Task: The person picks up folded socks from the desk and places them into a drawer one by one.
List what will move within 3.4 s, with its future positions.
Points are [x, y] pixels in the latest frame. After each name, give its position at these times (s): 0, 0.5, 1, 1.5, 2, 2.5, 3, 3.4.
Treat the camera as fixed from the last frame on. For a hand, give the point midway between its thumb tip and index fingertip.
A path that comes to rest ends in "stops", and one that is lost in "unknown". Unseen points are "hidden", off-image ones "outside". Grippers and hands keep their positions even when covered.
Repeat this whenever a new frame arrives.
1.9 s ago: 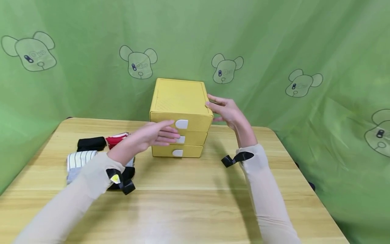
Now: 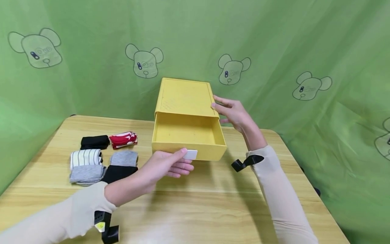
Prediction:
red and white striped socks: [123, 140] [123, 140] [123, 140] [123, 140] [124, 145] [124, 144] [117, 141] [115, 138]
left hand: [199, 156] [191, 162] [154, 118] [137, 129] [136, 141] [135, 140] [131, 134] [132, 125]

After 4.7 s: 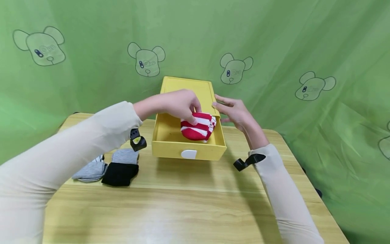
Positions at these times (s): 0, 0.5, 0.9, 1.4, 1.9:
left hand: [207, 121] [212, 125] [212, 129] [211, 126] [201, 114]

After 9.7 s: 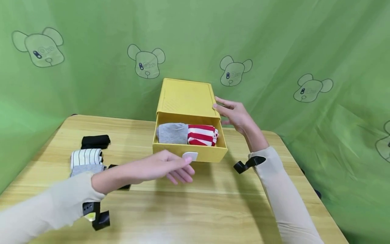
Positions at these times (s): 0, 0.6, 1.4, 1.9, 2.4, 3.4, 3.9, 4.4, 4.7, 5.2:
yellow drawer with white handle: [190, 146] [190, 146] [188, 137] [188, 129] [187, 125] stops
yellow drawer with white handle: hidden hidden hidden [194, 143] [194, 143] [185, 141] [185, 141] [185, 140] [185, 141] [185, 148]
left hand: [202, 165] [201, 159] [200, 145] [199, 133] [199, 127] [192, 142] [194, 142] [193, 143] [194, 143] [194, 154]

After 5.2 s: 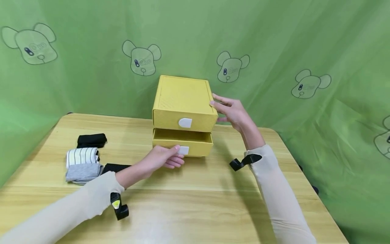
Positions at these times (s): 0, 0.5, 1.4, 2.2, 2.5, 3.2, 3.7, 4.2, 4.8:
yellow drawer with white handle: [182, 146] [182, 156] [181, 162] stops
folded black socks: [115, 169] [115, 169] [115, 169] [118, 174] [119, 174] [119, 173] [119, 168] [132, 135] [186, 141]
left hand: [191, 152] [190, 167] [163, 173] [128, 171] [129, 171] [131, 174] [131, 167] [144, 135] [193, 142]

